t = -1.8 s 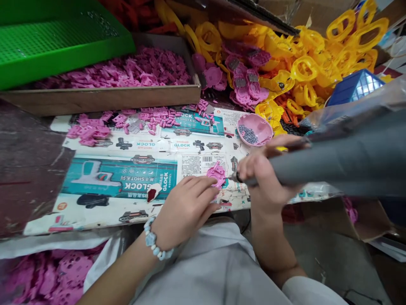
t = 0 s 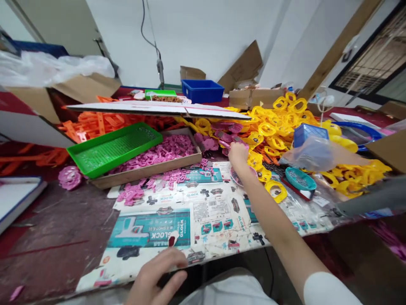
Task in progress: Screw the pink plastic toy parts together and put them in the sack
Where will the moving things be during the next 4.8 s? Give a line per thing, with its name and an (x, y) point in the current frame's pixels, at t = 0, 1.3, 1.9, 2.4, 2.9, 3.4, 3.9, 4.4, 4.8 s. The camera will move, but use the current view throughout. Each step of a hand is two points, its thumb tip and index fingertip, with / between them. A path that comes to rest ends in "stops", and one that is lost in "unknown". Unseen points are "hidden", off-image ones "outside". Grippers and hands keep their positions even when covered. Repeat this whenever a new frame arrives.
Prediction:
gray electric screwdriver: (374, 202) (374, 202) (374, 202) (374, 202) (374, 202) (374, 202) (374, 202) (374, 202) (333, 199)
pink plastic toy shell: hidden (178, 231) (169, 244) (173, 242) (195, 234) (198, 243) (201, 243) (225, 226) (225, 226)
small pink plastic clip: hidden hidden hidden hidden (207, 215) (196, 223) (201, 238) (224, 210) (224, 210)
left hand: (184, 258)/(186, 260) (173, 221)/(177, 215) (163, 232)/(167, 231) (168, 222)/(171, 224) (187, 218)/(189, 214) (196, 226)/(196, 221) (197, 242)/(201, 236) (244, 176)/(245, 178) (244, 178)/(243, 179)
right hand: (226, 148)/(227, 147) (178, 214)/(172, 214) (157, 182)/(160, 180) (208, 220)/(206, 221) (207, 219)/(204, 218) (201, 228)/(196, 225) (204, 237)/(199, 237) (239, 218)/(237, 213) (322, 207)/(335, 194)

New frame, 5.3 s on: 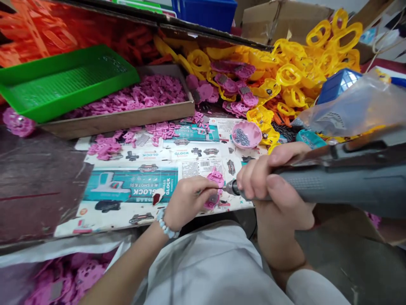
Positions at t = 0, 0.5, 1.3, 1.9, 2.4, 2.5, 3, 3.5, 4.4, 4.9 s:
gray electric screwdriver: (330, 180) (293, 122) (341, 155) (375, 178) (383, 180) (377, 173) (380, 214) (335, 190) (298, 126) (312, 141)
pink plastic toy shell: (214, 187) (211, 187) (211, 187) (228, 195) (228, 195) (228, 195) (228, 195) (215, 190) (211, 186) (211, 188)
small pink plastic clip: (216, 172) (214, 172) (212, 173) (225, 175) (225, 175) (225, 175) (220, 175) (214, 176) stops
left hand: (214, 189)/(220, 192) (213, 198)/(216, 190) (213, 205)/(217, 202) (249, 140)/(246, 139) (243, 140)/(241, 143) (247, 138)/(244, 140) (230, 184)/(232, 188) (220, 196)/(218, 197) (215, 206)/(215, 206) (216, 206)/(216, 207)
right hand: (269, 173)/(274, 164) (226, 144)/(233, 138) unknown

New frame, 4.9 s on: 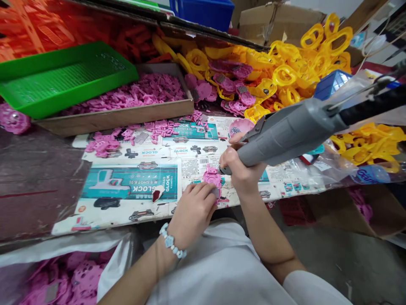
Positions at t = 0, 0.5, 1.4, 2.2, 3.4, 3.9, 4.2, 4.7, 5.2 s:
gray electric screwdriver: (307, 132) (328, 151) (294, 105) (245, 112) (312, 184) outside stops
pink plastic toy shell: hidden hidden hidden hidden hidden hidden hidden (155, 176) (143, 172)
left hand: (215, 201)/(216, 202) (213, 187)/(214, 183) (217, 196)/(221, 190) (218, 201)/(222, 194) outside/(140, 303) unknown

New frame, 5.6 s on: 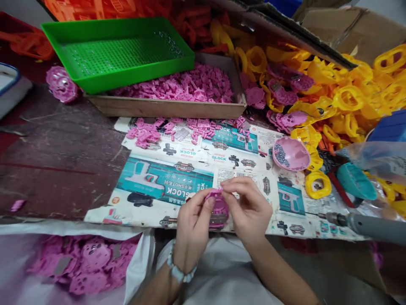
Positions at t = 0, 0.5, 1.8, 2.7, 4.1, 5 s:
pink plastic toy shell: (217, 208) (221, 210) (209, 211) (234, 217) (238, 226) (260, 202)
small pink plastic clip: hidden hidden (249, 194) (232, 199) (235, 225) (255, 188)
left hand: (214, 198)/(219, 192) (219, 209)/(227, 199) (207, 196)/(207, 195) (230, 201)/(231, 191) (239, 224)/(249, 223) (291, 152)/(286, 158)
right hand: (226, 191)/(224, 188) (225, 207)/(225, 209) (254, 193)/(247, 188) (245, 218)/(240, 218) (248, 229)/(244, 222) (313, 231)/(306, 220)

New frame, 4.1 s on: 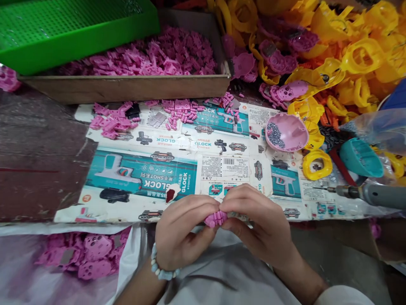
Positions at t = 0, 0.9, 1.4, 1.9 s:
pink plastic toy shell: (216, 220) (245, 191) stops
small pink plastic clip: (217, 217) (244, 175) stops
left hand: (217, 218)/(228, 217) (287, 131)/(282, 138) (274, 135)/(272, 140) (248, 202)/(250, 205)
right hand: (224, 225)/(219, 217) (304, 222)/(297, 209) (405, 226)/outside unknown

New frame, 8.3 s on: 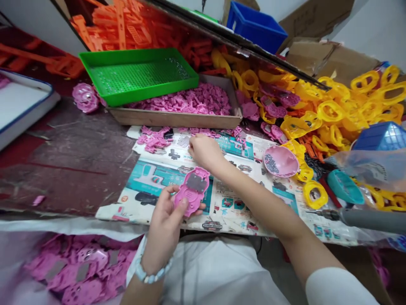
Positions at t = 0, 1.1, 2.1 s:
pink plastic toy shell: (192, 191) (213, 206) (203, 209)
left hand: (190, 195)/(181, 190) (211, 209)/(218, 204) (198, 196)/(199, 194)
right hand: (192, 147)/(191, 149) (220, 204)/(219, 210) (231, 184)/(232, 187)

